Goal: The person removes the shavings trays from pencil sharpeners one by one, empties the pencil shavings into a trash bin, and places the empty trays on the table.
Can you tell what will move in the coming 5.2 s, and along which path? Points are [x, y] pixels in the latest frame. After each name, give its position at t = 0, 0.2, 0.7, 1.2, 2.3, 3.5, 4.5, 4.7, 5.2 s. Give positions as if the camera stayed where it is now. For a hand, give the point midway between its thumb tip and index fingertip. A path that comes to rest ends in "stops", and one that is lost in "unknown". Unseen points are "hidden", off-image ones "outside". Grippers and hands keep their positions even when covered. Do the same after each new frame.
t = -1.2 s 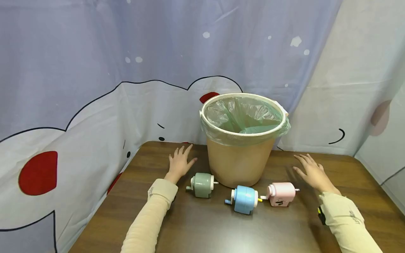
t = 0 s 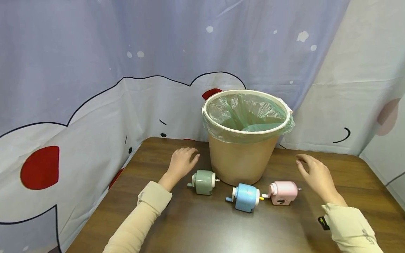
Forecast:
green pencil sharpener: [203, 182] [203, 182] [203, 182] [203, 182] [205, 183] [220, 191] [241, 206] [241, 199] [240, 181]
left hand: [197, 153] [200, 156] [209, 163] [212, 174] [205, 181] [224, 190] [247, 204] [243, 195] [238, 179]
right hand: [292, 158] [287, 160] [271, 171] [253, 183] [249, 195] [246, 195] [243, 206] [244, 201] [244, 186]

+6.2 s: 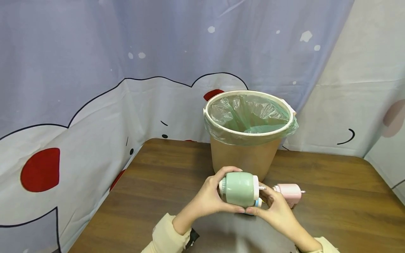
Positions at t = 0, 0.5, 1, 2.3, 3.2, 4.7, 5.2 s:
green pencil sharpener: [240, 189] [239, 189] [237, 191] [238, 191] [231, 190] [205, 182] [199, 180]
clear plastic shavings tray: hidden hidden hidden hidden [249, 199] [251, 193] [257, 191]
left hand: [239, 188] [239, 188] [238, 190] [238, 190] [233, 188] [206, 180] [199, 179]
right hand: [243, 193] [243, 192] [243, 194] [243, 195] [245, 194] [253, 190] [258, 189]

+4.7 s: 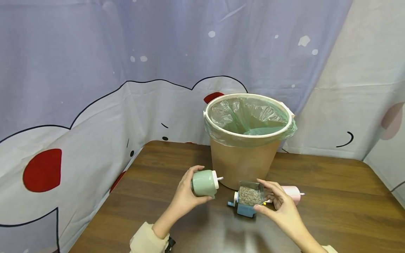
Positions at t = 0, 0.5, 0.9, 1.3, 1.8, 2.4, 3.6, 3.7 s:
green pencil sharpener: [204, 183] [199, 181] [196, 179] [194, 181] [192, 183] [193, 184] [189, 185] [189, 185]
clear plastic shavings tray: [251, 194] [256, 192] [257, 192] [258, 193] [258, 191] [261, 188] [268, 150] hidden
left hand: [206, 181] [199, 180] [195, 178] [194, 180] [192, 182] [191, 181] [204, 109] unknown
right hand: [253, 191] [258, 190] [258, 190] [260, 190] [260, 189] [262, 185] [270, 148] unknown

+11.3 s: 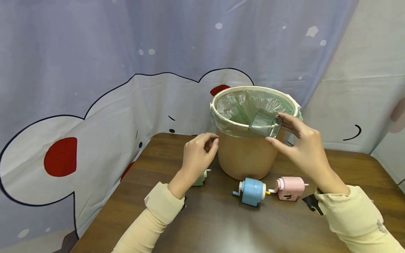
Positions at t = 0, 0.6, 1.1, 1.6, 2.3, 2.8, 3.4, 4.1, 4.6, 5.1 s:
clear plastic shavings tray: [266, 124] [256, 146] [237, 162] [219, 181] [206, 193] [197, 200] stops
left hand: [215, 139] [213, 160] [195, 169] [184, 168] [174, 169] [176, 166] [179, 167] [195, 165] [228, 164] [251, 176]
right hand: [269, 127] [259, 149] [241, 164] [221, 181] [207, 190] [199, 196] [199, 198] [212, 181] [244, 170] [268, 169]

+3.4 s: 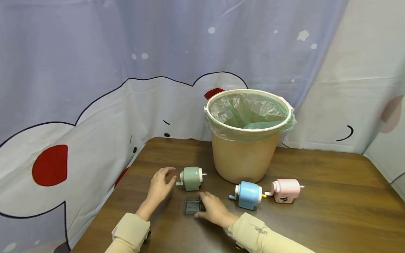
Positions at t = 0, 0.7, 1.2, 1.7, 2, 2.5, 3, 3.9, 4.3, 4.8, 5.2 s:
blue pencil sharpener: [248, 195] [248, 195] [248, 195] [248, 195] [249, 196] [250, 195] [249, 195] [241, 196] [235, 193] [231, 190] [234, 186]
left hand: [174, 172] [190, 169] [224, 168] [247, 179] [250, 186] [251, 192] [249, 193] [240, 194] [235, 190] [233, 187] [236, 183]
right hand: [195, 203] [207, 186] [239, 174] [263, 172] [267, 176] [265, 179] [260, 185] [262, 189] [264, 190] [262, 189] [252, 188]

